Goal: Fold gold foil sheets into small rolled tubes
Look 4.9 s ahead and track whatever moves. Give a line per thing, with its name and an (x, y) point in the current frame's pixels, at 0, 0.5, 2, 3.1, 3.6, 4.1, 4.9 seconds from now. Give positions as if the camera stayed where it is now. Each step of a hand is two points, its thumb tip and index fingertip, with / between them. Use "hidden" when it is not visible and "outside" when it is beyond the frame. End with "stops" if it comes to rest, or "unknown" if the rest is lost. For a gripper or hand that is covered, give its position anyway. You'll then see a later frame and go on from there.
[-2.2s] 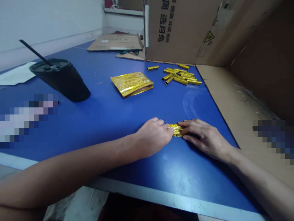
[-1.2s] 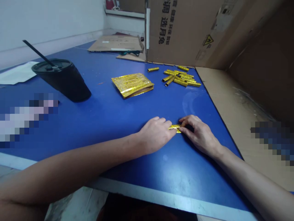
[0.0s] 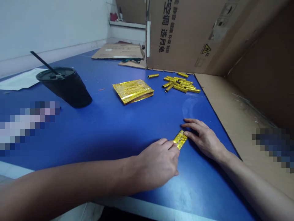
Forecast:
folded gold foil strip: (180, 140) (181, 135) (173, 137) (181, 134) (173, 138) (177, 136) (175, 136)
left hand: (176, 174)/(174, 159) (178, 171)/(177, 153) (170, 181)/(170, 141) (177, 195)/(174, 145) (167, 175)/(169, 143) (183, 184)/(178, 138) (166, 179)/(169, 141)
right hand: (185, 131)/(181, 126) (176, 174)/(171, 141) (178, 157)/(178, 130) (177, 172)/(172, 137) unknown

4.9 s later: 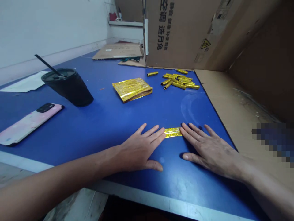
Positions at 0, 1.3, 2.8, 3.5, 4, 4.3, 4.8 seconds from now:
folded gold foil strip: (173, 132) (174, 132) (175, 131) (175, 125) (178, 129) (185, 130) (183, 138)
left hand: (164, 172)/(166, 136) (169, 135)/(166, 137) (169, 128)/(170, 129) (190, 133)/(184, 132) (179, 122)/(172, 125) (180, 133)/(176, 135) (180, 137)/(182, 140)
right hand: (183, 155)/(179, 130) (180, 133)/(178, 135) (178, 136)/(184, 143) (181, 136)/(181, 146) (183, 135)/(188, 146) (192, 123)/(196, 134) (182, 140)/(188, 146)

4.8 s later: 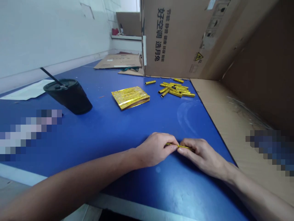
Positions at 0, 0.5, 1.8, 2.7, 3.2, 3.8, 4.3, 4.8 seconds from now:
folded gold foil strip: (179, 146) (176, 142) (171, 135) (176, 135) (177, 143) (180, 148) (177, 140) (175, 141)
left hand: (176, 145)/(178, 148) (171, 139)/(171, 144) (187, 140)/(179, 141) (170, 124)/(173, 132) (178, 144)/(180, 142) (177, 146)/(172, 152) (173, 132)/(172, 144) (174, 142)/(172, 145)
right hand: (178, 148)/(185, 155) (181, 146)/(184, 156) (180, 144)/(179, 158) (183, 144)/(184, 148) (180, 148)/(182, 157) (178, 152)/(188, 162) (183, 145)/(185, 148) (180, 145)/(184, 153)

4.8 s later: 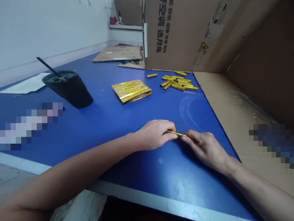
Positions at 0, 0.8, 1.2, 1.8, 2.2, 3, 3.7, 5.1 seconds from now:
folded gold foil strip: (177, 134) (180, 137) (180, 133) (182, 138) (184, 142) (183, 143) (179, 139) (179, 133)
left hand: (175, 135)/(173, 138) (175, 135)/(169, 140) (173, 131)/(170, 136) (176, 135)/(174, 142) (180, 142)/(177, 147) (179, 141)/(173, 144) (176, 135)/(171, 142) (173, 128)/(169, 137)
right hand: (182, 138)/(185, 146) (184, 141)/(191, 149) (182, 140)/(183, 138) (182, 142)/(194, 152) (182, 145)/(189, 151) (182, 146)/(192, 155) (184, 141)/(187, 145) (187, 136)/(192, 146)

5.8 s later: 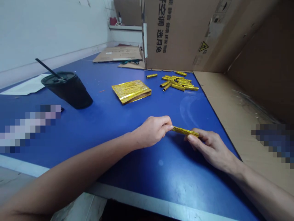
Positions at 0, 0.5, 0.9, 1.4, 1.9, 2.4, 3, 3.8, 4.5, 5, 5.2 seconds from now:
folded gold foil strip: (184, 131) (183, 135) (182, 138) (182, 131) (181, 132) (180, 133) (179, 138) (180, 134) (180, 139) (183, 141) (181, 138)
left hand: (171, 126)/(169, 132) (177, 143)/(175, 147) (176, 135)/(169, 139) (172, 124)/(166, 131) (180, 142)/(171, 147) (175, 125)/(167, 135) (178, 138)/(172, 142) (174, 130)/(170, 136) (177, 138)/(177, 144) (178, 140)/(177, 144) (176, 137)/(176, 142)
right hand: (187, 136)/(193, 146) (184, 147)/(190, 158) (188, 141)/(189, 149) (191, 134)/(194, 145) (180, 149)/(190, 160) (185, 139)/(190, 147) (181, 142)/(185, 151) (186, 138)/(191, 148) (183, 143)/(181, 148) (182, 145)/(185, 151) (184, 142)/(188, 152)

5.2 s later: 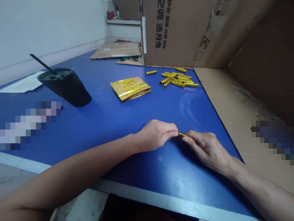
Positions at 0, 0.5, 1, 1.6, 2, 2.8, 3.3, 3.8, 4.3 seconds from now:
folded gold foil strip: (181, 134) (182, 133) (181, 133) (179, 128) (183, 137) (179, 133) (180, 131) (181, 129) (180, 135)
left hand: (175, 133)/(175, 138) (177, 134)/(177, 135) (177, 129)/(177, 136) (174, 128)/(173, 131) (178, 135)/(175, 141) (175, 131)/(174, 137) (173, 128)/(172, 135) (172, 124)/(169, 131) (176, 132)/(174, 138)
right hand: (184, 138)/(188, 148) (184, 138)/(191, 148) (185, 137)/(189, 146) (184, 133)/(187, 142) (181, 140)/(187, 150) (181, 139)/(178, 139) (185, 135)/(187, 144) (184, 135)/(181, 130) (184, 138)/(184, 146)

